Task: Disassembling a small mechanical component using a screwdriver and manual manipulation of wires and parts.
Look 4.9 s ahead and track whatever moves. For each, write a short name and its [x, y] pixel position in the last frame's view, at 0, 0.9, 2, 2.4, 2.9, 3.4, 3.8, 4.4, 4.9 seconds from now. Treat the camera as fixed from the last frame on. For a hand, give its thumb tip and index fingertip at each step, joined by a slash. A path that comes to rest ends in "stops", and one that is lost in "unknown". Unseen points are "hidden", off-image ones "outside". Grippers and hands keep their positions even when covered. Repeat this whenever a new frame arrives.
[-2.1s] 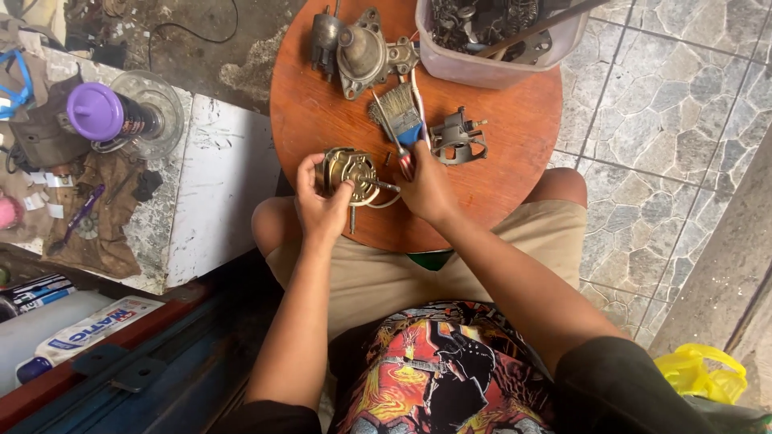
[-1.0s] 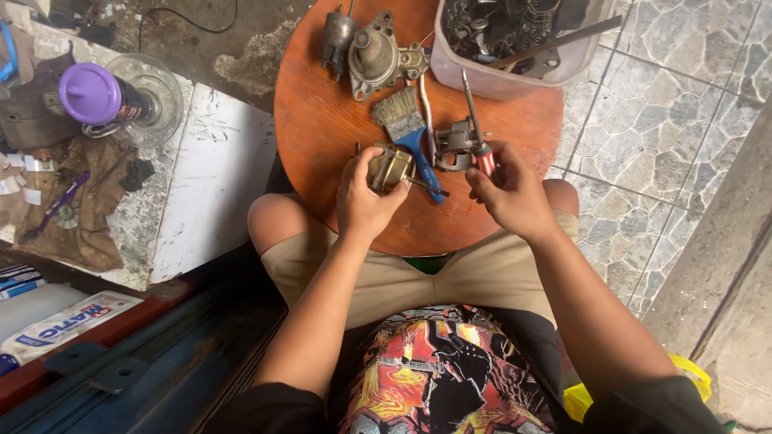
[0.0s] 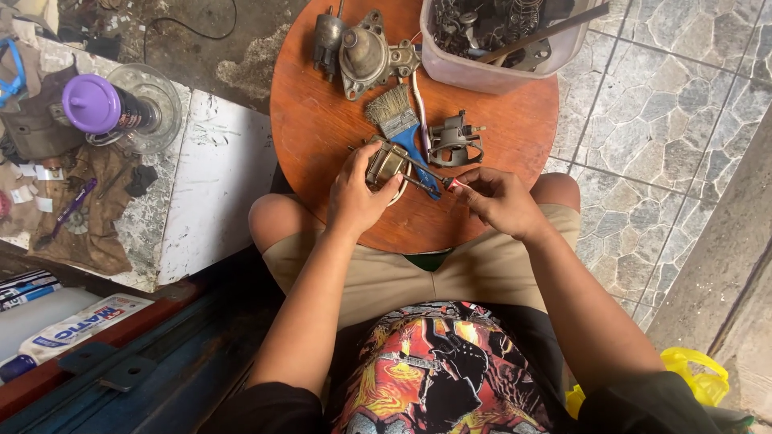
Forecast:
screwdriver with stars-and-stripes handle: [448, 182] [449, 176] [441, 166] [436, 167] [443, 169] [448, 172] [452, 170] [449, 174] [447, 165]
left hand: [398, 179]/[380, 145] [401, 182]/[380, 149] [374, 145]/[379, 139] [380, 145]/[385, 140] stops
right hand: [456, 191]/[456, 186] [448, 186]/[465, 174] [437, 167]/[442, 170] [434, 166]/[440, 177] [430, 164]/[434, 169] [426, 168]/[430, 161] [420, 163]/[427, 156] [416, 161]/[421, 163] [409, 148]/[415, 149]

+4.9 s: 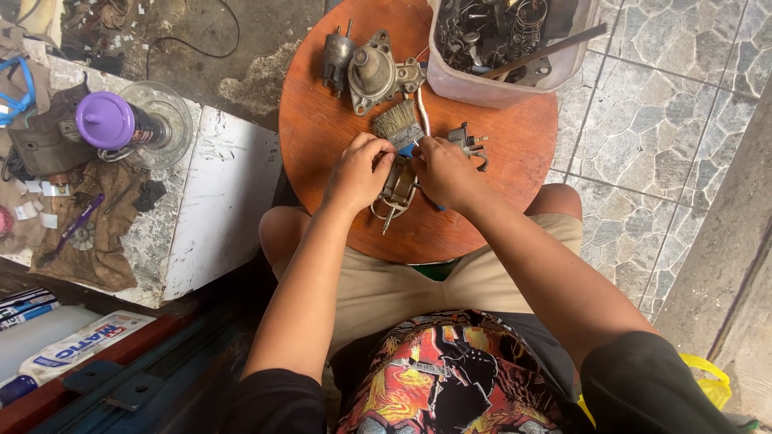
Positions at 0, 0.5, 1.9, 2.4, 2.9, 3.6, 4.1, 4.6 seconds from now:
screwdriver with stars-and-stripes handle: [454, 176] [442, 168] [442, 171] [441, 171] [439, 172] [481, 177] [496, 236] [504, 236]
thin metal screw: hidden hidden hidden hidden hidden [396, 163] [435, 206] [446, 217]
left hand: [390, 157]/[393, 152] [389, 156]/[392, 151] [395, 153]/[390, 154] [394, 152]/[393, 151] [393, 153]/[393, 152] [389, 167]/[391, 160] [428, 214]/[428, 200] [444, 226]/[443, 217]
right hand: [416, 160]/[422, 161] [411, 161]/[417, 163] [410, 162]/[414, 162] [409, 162]/[416, 160] [409, 164]/[415, 161] [437, 170]/[439, 161] [452, 210]/[444, 209] [459, 214]/[452, 207]

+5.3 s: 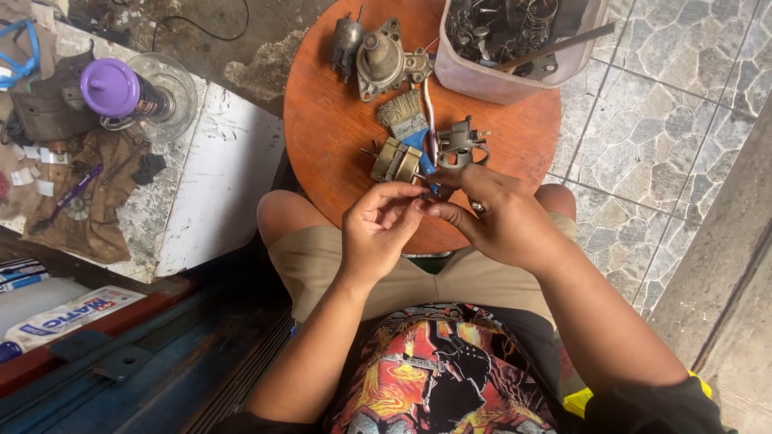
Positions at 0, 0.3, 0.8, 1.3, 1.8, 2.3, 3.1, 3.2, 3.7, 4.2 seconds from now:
screwdriver with stars-and-stripes handle: [484, 212] [479, 209] [471, 199] [512, 183] [509, 182] [465, 174] [501, 173] [505, 176] [480, 182] [458, 196]
thin metal screw: [426, 198] [422, 197] [410, 192] [358, 134] hidden hidden hidden hidden hidden hidden
left hand: [423, 203]/[419, 190] [421, 203]/[415, 191] [410, 200]/[402, 186] [354, 139]/[356, 133] [352, 131]/[352, 115] [469, 213]/[468, 193] [366, 174]/[361, 157] [369, 174]/[364, 158] [367, 161]/[362, 149] [406, 199]/[370, 160]
right hand: [426, 204]/[461, 208] [427, 200]/[440, 199] [420, 190]/[427, 193] [487, 139]/[487, 116] [492, 125]/[485, 103] [440, 158]/[458, 126] [486, 187]/[487, 168] [488, 188]/[489, 170] [465, 196]/[475, 184] [450, 199]/[454, 190]

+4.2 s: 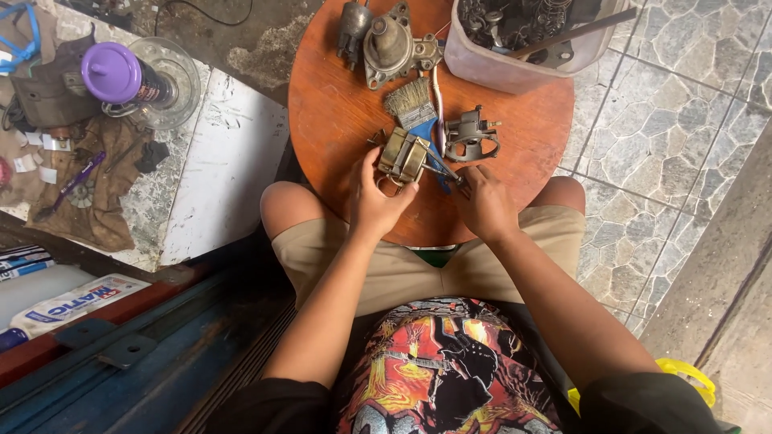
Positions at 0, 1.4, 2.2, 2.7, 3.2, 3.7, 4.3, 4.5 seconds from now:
brass-colored electric motor with white wire: [403, 157] [413, 144] stops
screwdriver with stars-and-stripes handle: [464, 187] [482, 170] [468, 180] [464, 177] [469, 179] [466, 182] [471, 177] [479, 173]
left hand: [412, 189]/[375, 148] [422, 164]/[398, 130] [422, 163]/[405, 136] [422, 164]/[405, 138] [421, 164]/[405, 139] [422, 164]/[405, 141] stops
right hand: [457, 189]/[461, 180] [488, 189]/[483, 165] [474, 187]/[469, 179] [471, 186]/[466, 177] [475, 186]/[472, 178] [476, 184]/[469, 185] [472, 184]/[474, 170] [479, 182]/[483, 167]

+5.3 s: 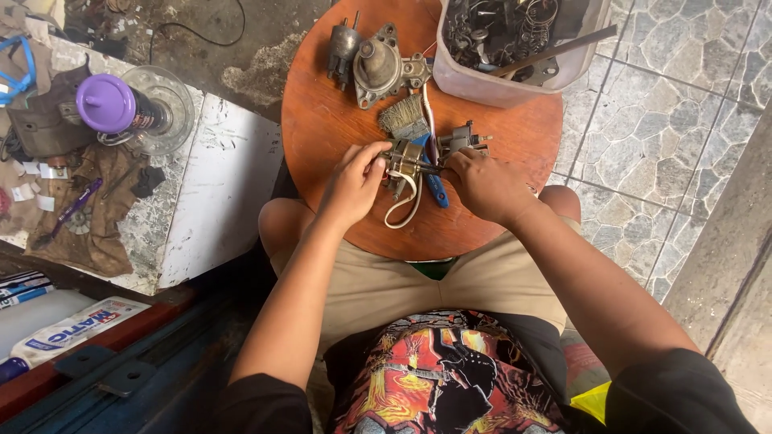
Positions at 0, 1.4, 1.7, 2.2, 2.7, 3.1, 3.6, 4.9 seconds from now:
left hand: [380, 163]/[389, 144] [393, 155]/[397, 148] [393, 156]/[398, 150] [393, 155]/[397, 149] [393, 156]/[397, 150] [391, 155]/[394, 149] [392, 157]/[394, 150] [401, 156]/[399, 154]
right hand: [447, 173]/[455, 172] [433, 167]/[444, 165] [432, 168]/[440, 169] [431, 171]/[436, 167] [431, 174]/[438, 165] [431, 170]/[440, 166] [433, 170]/[438, 164] [452, 152]/[457, 145]

